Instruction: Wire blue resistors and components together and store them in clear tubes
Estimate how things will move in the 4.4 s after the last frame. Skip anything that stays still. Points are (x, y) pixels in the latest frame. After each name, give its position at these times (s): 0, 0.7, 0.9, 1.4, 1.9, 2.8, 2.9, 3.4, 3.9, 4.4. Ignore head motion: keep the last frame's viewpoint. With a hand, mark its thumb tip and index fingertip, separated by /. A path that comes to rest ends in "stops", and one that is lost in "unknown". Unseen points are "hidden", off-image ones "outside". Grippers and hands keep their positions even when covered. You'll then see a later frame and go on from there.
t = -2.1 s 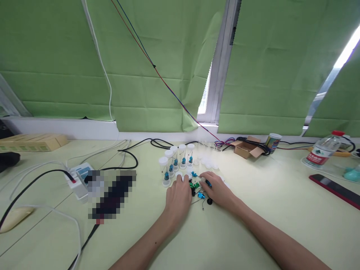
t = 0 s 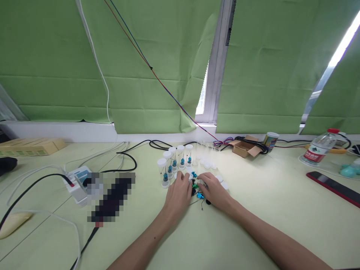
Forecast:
blue component with wire leads: (194, 175) (195, 175) (194, 173) (198, 177) (198, 179) (202, 173) (201, 173) (197, 180) (195, 180) (194, 179)
left hand: (189, 182)/(190, 181) (196, 187)/(197, 193) (200, 187)/(202, 192) (201, 189)/(201, 197) (201, 189)/(203, 192) (197, 185)/(199, 181) (197, 184)/(198, 177) (197, 183)/(200, 181) (195, 181)/(198, 179) (195, 181)/(198, 179)
right hand: (200, 184)/(196, 181) (201, 177)/(195, 178) (199, 177)/(193, 174) (203, 181)/(196, 176) (203, 183)/(197, 183) (205, 176)/(204, 176) (204, 176)/(204, 177) (202, 182)/(201, 184) (208, 177)/(208, 181) (212, 185)/(212, 191)

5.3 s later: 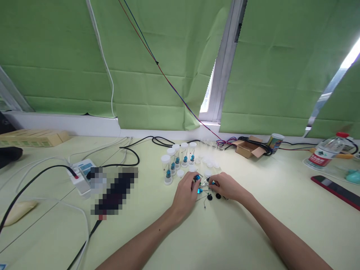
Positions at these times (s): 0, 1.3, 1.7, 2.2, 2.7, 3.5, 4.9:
small resistor with thin leads: hidden hidden hidden (209, 175) (210, 167) (212, 162) (208, 169)
right hand: (212, 185)/(212, 190) (212, 185)/(212, 189) (212, 181)/(212, 184) (212, 176)/(214, 182) (214, 170)/(215, 175) (217, 166)/(217, 169) (213, 171)/(212, 174)

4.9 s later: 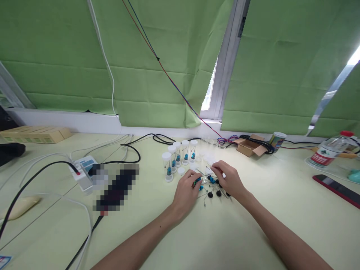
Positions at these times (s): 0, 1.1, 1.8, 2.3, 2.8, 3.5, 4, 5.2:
small resistor with thin leads: (209, 167) (206, 171) (201, 174) (202, 174) (206, 168) (206, 174) stops
right hand: (214, 168)/(213, 172) (212, 172)/(209, 175) (208, 178)/(204, 181) (209, 175)/(208, 178) (211, 172)/(209, 170) (208, 172)/(209, 179) stops

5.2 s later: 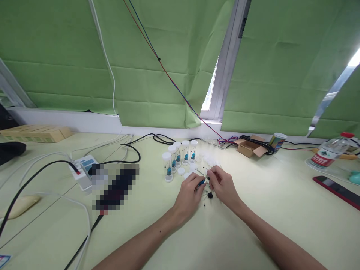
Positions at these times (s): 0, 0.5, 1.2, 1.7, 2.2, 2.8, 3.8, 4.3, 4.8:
blue component with wire leads: (201, 182) (201, 182) (201, 181) (193, 174) (192, 174) (186, 166) (190, 171) stops
left hand: (204, 184)/(208, 180) (204, 183)/(208, 182) (204, 182)/(208, 180) (200, 174)/(198, 175) (199, 173)/(197, 175) (191, 167)/(190, 164) (195, 170)/(194, 168) (196, 171)/(195, 169) (196, 172)/(197, 170)
right hand: (208, 171)/(210, 179) (207, 173)/(209, 181) (208, 172)/(209, 180) (210, 170)/(210, 177) (210, 170)/(210, 177) (200, 193)/(192, 182) (199, 193)/(195, 183) (198, 194)/(195, 184) (198, 193)/(196, 186)

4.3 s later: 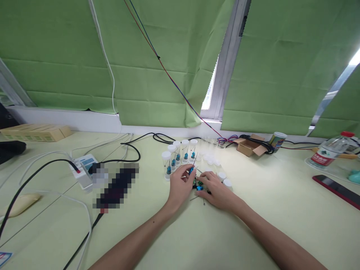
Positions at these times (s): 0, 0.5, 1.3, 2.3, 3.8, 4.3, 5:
blue component with wire leads: (191, 170) (192, 170) (192, 172) (196, 173) (195, 175) (198, 180) (200, 181)
left hand: (195, 170)/(195, 168) (196, 171)/(196, 169) (198, 172)/(197, 169) (199, 174)/(200, 171) (202, 174)/(200, 176) (202, 173)/(203, 177) (203, 174)/(203, 179)
right hand: (197, 192)/(195, 183) (198, 192)/(196, 185) (203, 181)/(200, 184) (201, 182)/(199, 182) (204, 174)/(203, 179) stops

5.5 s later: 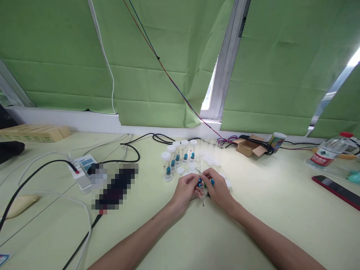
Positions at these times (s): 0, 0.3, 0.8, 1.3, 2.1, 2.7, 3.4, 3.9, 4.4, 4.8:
blue component with wire leads: (200, 183) (200, 183) (200, 184) (200, 184) (200, 185) (200, 184) (196, 180) (195, 178) (197, 180) (197, 180)
left hand: (202, 175)/(203, 180) (204, 176)/(204, 181) (203, 176)/(203, 182) (203, 176)/(203, 182) (202, 176)/(202, 183) (201, 176)/(202, 182) (198, 171)/(198, 178) stops
right hand: (203, 175)/(203, 180) (202, 177)/(202, 180) (202, 176)/(202, 181) (202, 177)/(202, 181) (202, 177)/(201, 182) (202, 177)/(201, 182) (204, 175)/(202, 179) (203, 181)/(199, 183) stops

